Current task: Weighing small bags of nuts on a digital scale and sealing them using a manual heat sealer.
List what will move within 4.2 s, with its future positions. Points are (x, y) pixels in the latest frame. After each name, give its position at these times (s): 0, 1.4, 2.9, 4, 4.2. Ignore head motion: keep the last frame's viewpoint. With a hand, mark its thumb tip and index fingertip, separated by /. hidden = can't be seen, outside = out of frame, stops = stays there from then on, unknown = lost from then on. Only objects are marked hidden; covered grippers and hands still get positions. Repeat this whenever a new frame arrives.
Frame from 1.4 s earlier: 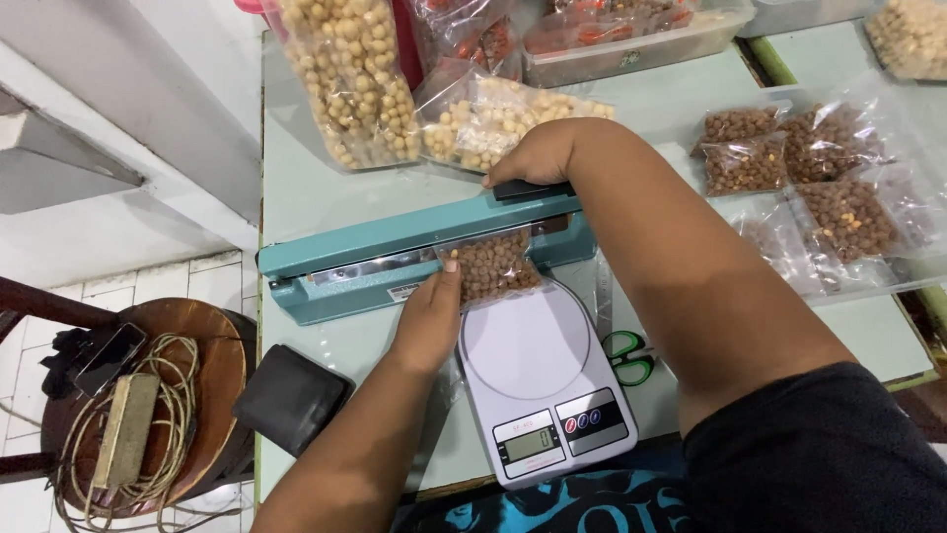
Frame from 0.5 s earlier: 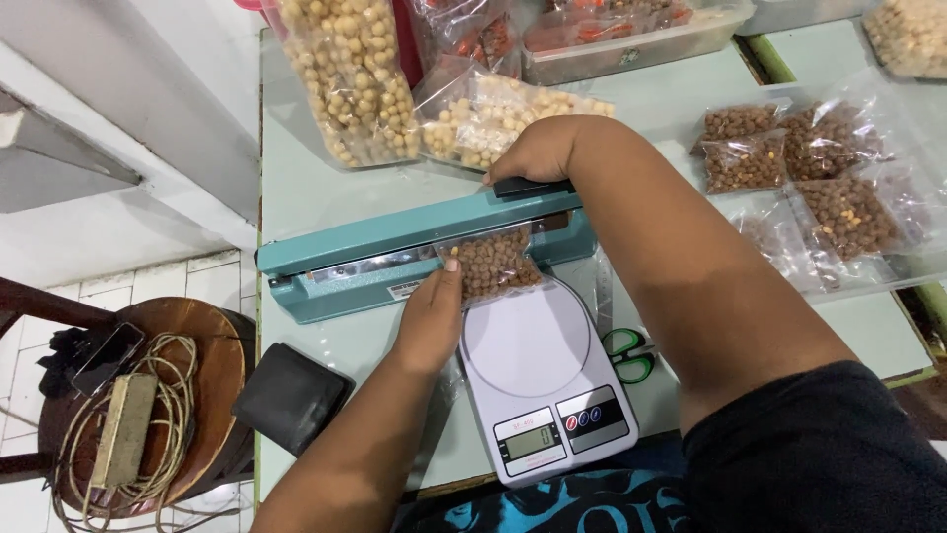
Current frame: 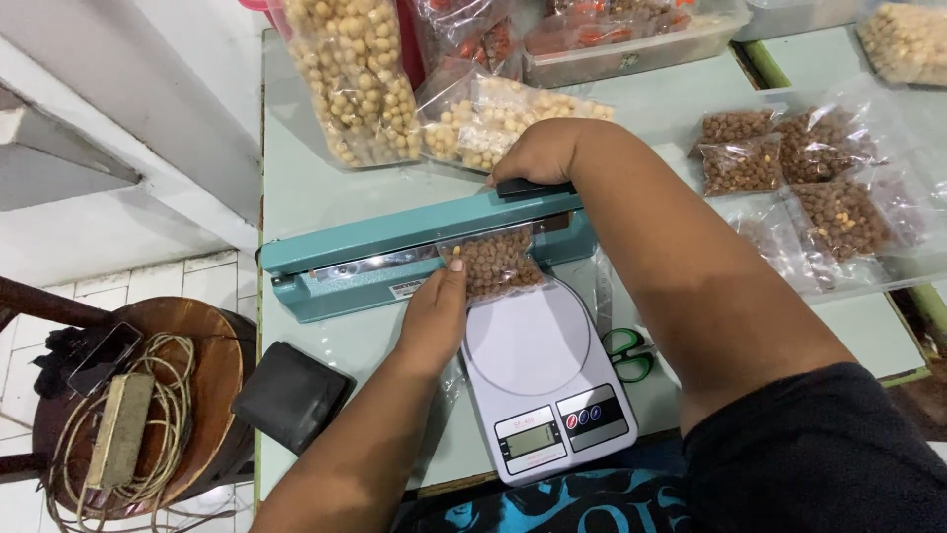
left hand: (456, 255)/(466, 271) (456, 259)/(459, 272) (484, 296)/(482, 285) (474, 272)/(476, 280) (475, 273)/(478, 278)
right hand: (508, 178)/(520, 171) (489, 176)/(527, 183) (482, 173)/(536, 177) (484, 198)/(535, 184) (484, 194)/(539, 187)

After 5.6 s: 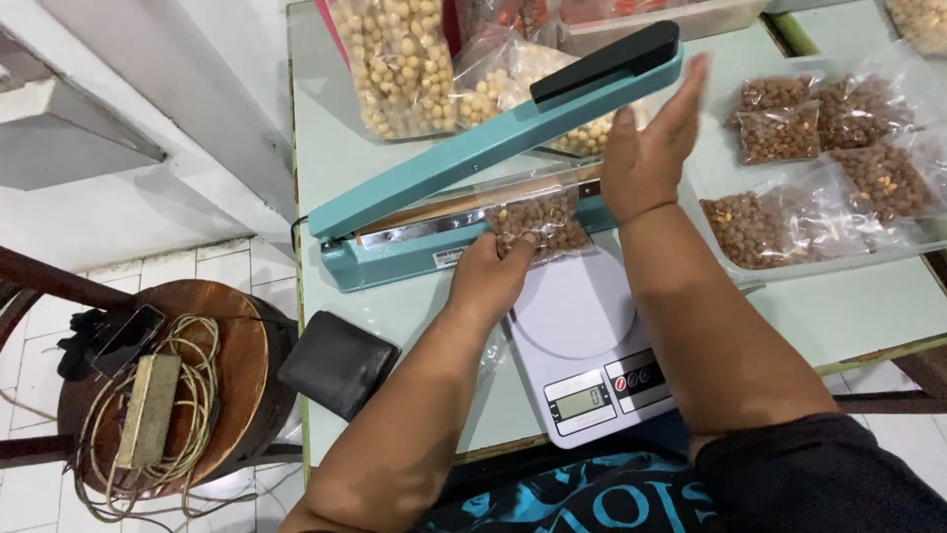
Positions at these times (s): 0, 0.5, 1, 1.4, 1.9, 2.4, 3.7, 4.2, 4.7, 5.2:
small clear bag of brown nuts: (536, 224) (536, 222) (540, 220) (535, 219) (539, 216) (542, 213) (549, 252) (545, 249) (554, 259) (556, 264)
left hand: (528, 235)/(522, 251) (526, 237)/(520, 255) (528, 233)/(522, 253) (529, 233)/(522, 255) (529, 231)/(525, 252) (529, 236)/(535, 241) (519, 232)/(520, 239) (507, 227)/(509, 237) (513, 232)/(523, 240) (539, 255)/(519, 231)
right hand: (630, 109)/(704, 62) (558, 159)/(575, 176) (567, 162)/(572, 167) (571, 169)/(573, 173) (571, 166)/(569, 173) (577, 157)/(573, 164) (551, 232)/(551, 228) (570, 209)/(574, 214) (578, 232)/(568, 235) (575, 245)/(569, 244)

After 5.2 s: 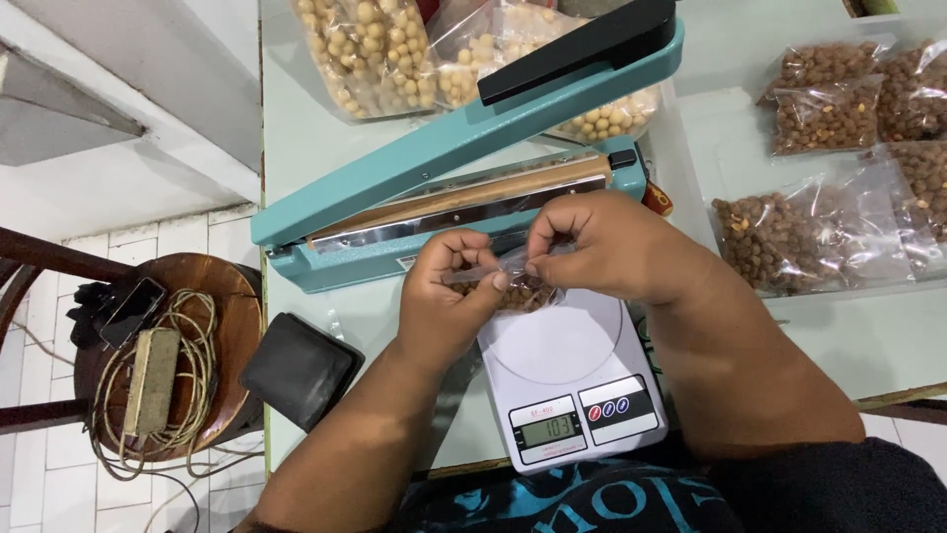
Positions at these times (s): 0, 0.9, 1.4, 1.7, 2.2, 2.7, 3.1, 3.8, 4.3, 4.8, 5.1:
small clear bag of brown nuts: (518, 287) (518, 292) (504, 276) (501, 283) (518, 285) (525, 266) (458, 269) (486, 250) (534, 249) (787, 205) (842, 179)
left hand: (500, 274)/(482, 242) (483, 270)/(483, 249) (457, 252)/(446, 265) (467, 263)/(458, 278) (484, 274)/(459, 248) (573, 328)/(492, 216) (394, 265)/(517, 248) (455, 269)/(504, 291) (498, 276)/(515, 307) (557, 342)/(557, 276) (556, 331)/(556, 291)
right hand: (538, 268)/(531, 267) (524, 255)/(521, 261) (528, 264)/(523, 264) (522, 290)/(518, 288) (529, 258)/(519, 267) (550, 205)/(541, 236) (514, 257)/(506, 191) (513, 244)/(499, 218) (567, 235)/(558, 226) (846, 203)/(839, 187) (909, 181)/(893, 174)

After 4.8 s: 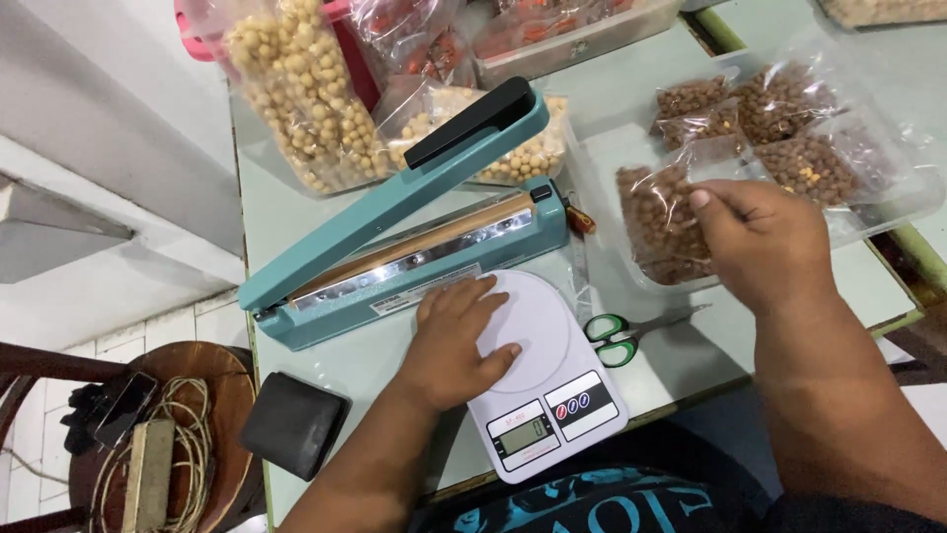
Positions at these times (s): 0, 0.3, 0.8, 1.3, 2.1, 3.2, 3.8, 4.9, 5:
small clear bag of brown nuts: (673, 207) (712, 184) (666, 241) (652, 238) stops
small clear bag of brown nuts: (700, 129) (700, 129) (700, 129) (692, 136) (703, 153) (692, 178) (661, 125) (486, 284) (482, 280)
left hand: (513, 351)/(505, 296) (510, 342)/(506, 308) (521, 365)/(517, 336) (522, 364)/(521, 339) (521, 360)/(518, 334) (524, 360)/(517, 337) (518, 353)/(517, 329) (470, 304)/(457, 287) (464, 303)/(450, 301)
right hand: (702, 198)/(696, 186) (746, 174)/(737, 171) (682, 225)/(690, 249) (699, 107)/(713, 104) (697, 155)/(725, 133) (685, 146)/(699, 161) (690, 90)/(700, 89) (474, 228)/(472, 220) (466, 221)/(462, 215)

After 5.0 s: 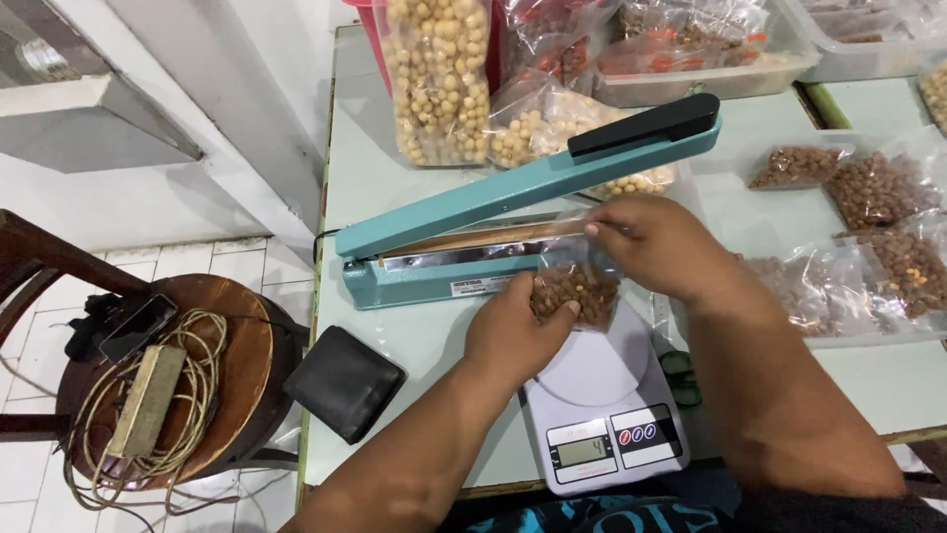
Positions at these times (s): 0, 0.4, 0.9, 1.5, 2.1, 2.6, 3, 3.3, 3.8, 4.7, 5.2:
teal heat sealer with hinged arm: (521, 195) (521, 195) (521, 195) (521, 195) (521, 195) (521, 195) (499, 216) (495, 227) (492, 233) (492, 233) (503, 228)
left hand: (572, 305)/(548, 300) (550, 290)/(533, 297) (555, 289)/(537, 296) (566, 305)/(537, 290) (570, 313)/(538, 256) (574, 305)/(535, 252) (573, 303)/(534, 249) (571, 303)/(529, 252) (570, 308)/(530, 254) (554, 297)/(517, 251) (559, 276)/(529, 231)
right hand: (591, 225)/(583, 218) (543, 217)/(544, 207) (559, 239)/(571, 225) (540, 273)/(542, 216) (535, 263)/(539, 214) (586, 229)/(586, 223) (601, 214)/(621, 149) (598, 217)/(611, 168) (603, 228)/(612, 196) (603, 175)/(582, 182) (607, 185)/(580, 191)

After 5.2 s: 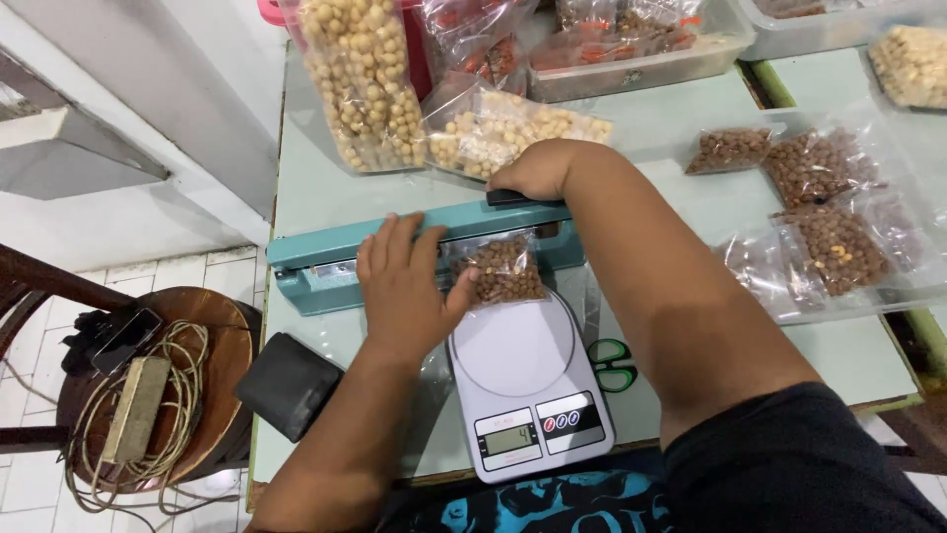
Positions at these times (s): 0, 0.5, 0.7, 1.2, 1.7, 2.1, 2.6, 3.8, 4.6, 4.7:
left hand: (471, 275)/(440, 233) (469, 203)/(446, 214) (465, 204)/(446, 210) (470, 199)/(445, 211) (467, 204)/(444, 211) (465, 204)/(444, 211) (465, 205)/(442, 211) (473, 238)/(441, 212) stops
right hand: (513, 184)/(499, 190) (519, 199)/(504, 201) (512, 196)/(510, 198) (511, 199)/(512, 196) (493, 188)/(499, 191) (485, 186)/(503, 190) (489, 184)/(507, 191) (490, 183)/(510, 192) (503, 177)/(520, 197) (503, 179)/(521, 200)

